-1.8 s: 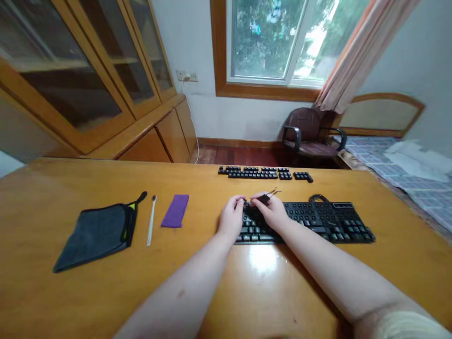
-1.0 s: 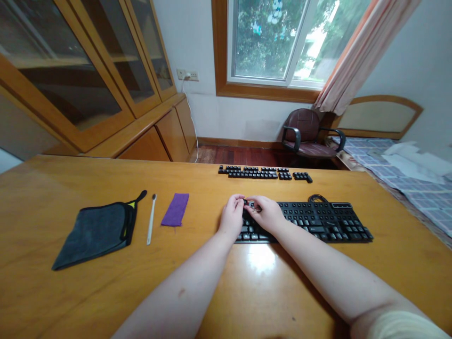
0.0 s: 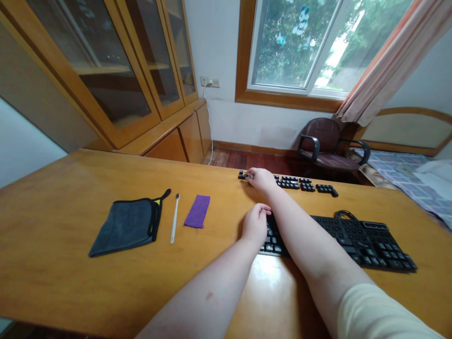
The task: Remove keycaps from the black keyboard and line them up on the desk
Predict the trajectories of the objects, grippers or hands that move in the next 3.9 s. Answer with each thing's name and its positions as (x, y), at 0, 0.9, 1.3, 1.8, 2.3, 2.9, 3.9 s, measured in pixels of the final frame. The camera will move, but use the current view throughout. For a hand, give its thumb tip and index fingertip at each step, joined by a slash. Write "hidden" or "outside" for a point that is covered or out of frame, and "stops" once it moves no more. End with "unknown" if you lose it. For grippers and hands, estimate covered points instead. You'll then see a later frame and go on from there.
black wire keycap puller: hidden hidden hidden (281, 202) (278, 206) (271, 211) (273, 208)
right hand: (247, 177)/(247, 174) (245, 182)/(247, 179) (246, 178)/(249, 177) (281, 189)/(275, 202) (271, 204)/(275, 212) (261, 220)/(264, 220) (264, 214)/(265, 217)

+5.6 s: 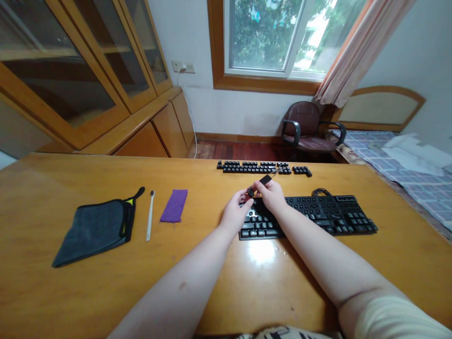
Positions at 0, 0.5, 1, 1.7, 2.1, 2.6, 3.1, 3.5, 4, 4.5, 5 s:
medium-width black keycap: (250, 192) (246, 194) (246, 196) (217, 172) (216, 173) (219, 172) stops
left hand: (253, 200)/(250, 191) (252, 198)/(248, 195) (251, 201)/(249, 192) (221, 177)/(220, 174) (218, 175)/(216, 172) (218, 174)/(218, 173) (217, 173)/(218, 170) stops
right hand: (254, 181)/(250, 188) (251, 185)/(248, 191) (264, 173)/(258, 181) (263, 174)/(257, 181) stops

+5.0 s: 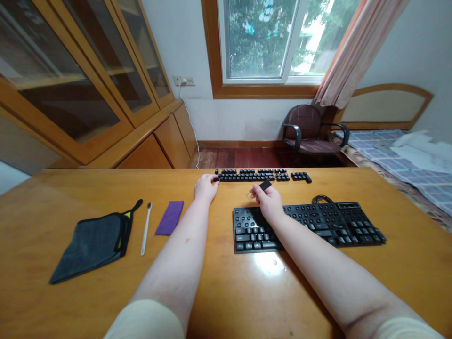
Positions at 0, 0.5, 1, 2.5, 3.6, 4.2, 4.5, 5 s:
left hand: (217, 182)/(218, 177) (217, 182)/(217, 176) (222, 184)/(222, 178) (218, 182)/(215, 175) (228, 187)/(226, 176) (231, 188)/(231, 178) (233, 190)/(231, 176) (235, 192)/(234, 177)

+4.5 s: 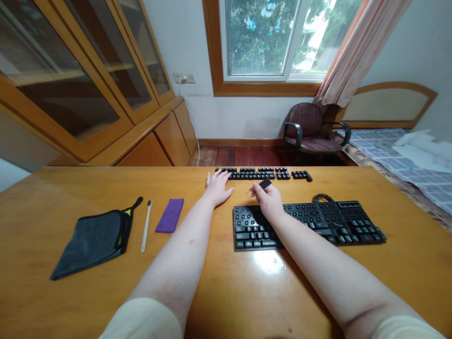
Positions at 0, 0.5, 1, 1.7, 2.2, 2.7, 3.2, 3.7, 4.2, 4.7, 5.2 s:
black wire keycap puller: (265, 184) (265, 183) (265, 183) (266, 183) (245, 206) (240, 205) (234, 210) (238, 210) (239, 212) (247, 198) (248, 194)
wide black keycap: (240, 229) (240, 229) (240, 229) (240, 229) (240, 229) hidden hidden hidden hidden (238, 212) (231, 209)
left hand: (233, 188)/(232, 174) (235, 190)/(234, 176) (234, 189)/(235, 177) (211, 166)/(213, 160) (245, 257)/(244, 206) (243, 248)/(237, 203) (245, 235)/(240, 203) (247, 237)/(241, 204) unknown
right hand: (254, 183)/(251, 190) (255, 183)/(251, 191) (255, 183)/(251, 191) (256, 182)/(256, 184) (239, 215)/(242, 214) (237, 207)/(239, 214) (232, 218)/(230, 220) (234, 215)/(233, 218) (235, 218)/(232, 218) (240, 202)/(237, 206) (240, 198)/(239, 201)

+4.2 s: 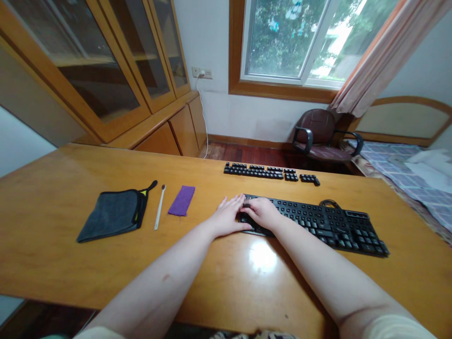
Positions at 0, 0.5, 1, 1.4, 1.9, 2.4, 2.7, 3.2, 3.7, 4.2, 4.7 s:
black wire keycap puller: (246, 205) (256, 193) (257, 189) (263, 184) (267, 182) (264, 185) stops
wide black keycap: hidden (246, 204) (240, 201) (242, 202) (231, 178) (230, 176) stops
right hand: (242, 210)/(239, 210) (249, 195)/(245, 199) (250, 191)/(247, 195) (257, 184)/(253, 188) (260, 183)/(256, 186) (256, 185)/(253, 189) stops

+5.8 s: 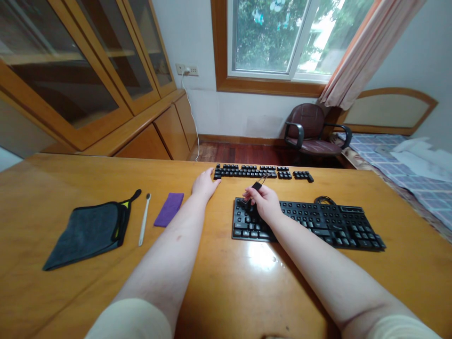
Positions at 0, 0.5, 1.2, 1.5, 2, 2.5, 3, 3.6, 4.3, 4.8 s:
black wire keycap puller: (256, 186) (256, 187) (250, 200) (249, 202) (251, 213) (248, 211) (250, 207) (252, 194) (247, 199) (248, 200)
small black keycap: hidden hidden hidden hidden hidden hidden hidden (243, 207) (233, 209) (232, 209)
left hand: (220, 180)/(215, 169) (212, 159)/(220, 155) (254, 249)/(259, 222) (255, 250)/(259, 221) (254, 252)/(258, 225) (254, 250)/(258, 223) (253, 251)/(258, 222) (241, 220)/(242, 215) (238, 211)/(237, 203) (235, 211)/(237, 203)
right hand: (248, 188)/(246, 192) (249, 189)/(245, 193) (244, 204)/(247, 210) (242, 206)/(247, 212) (244, 222)/(245, 224) (246, 220)/(243, 222) (246, 216)/(244, 218) (243, 198)/(244, 202) (238, 207)/(234, 208) (237, 206)/(233, 208)

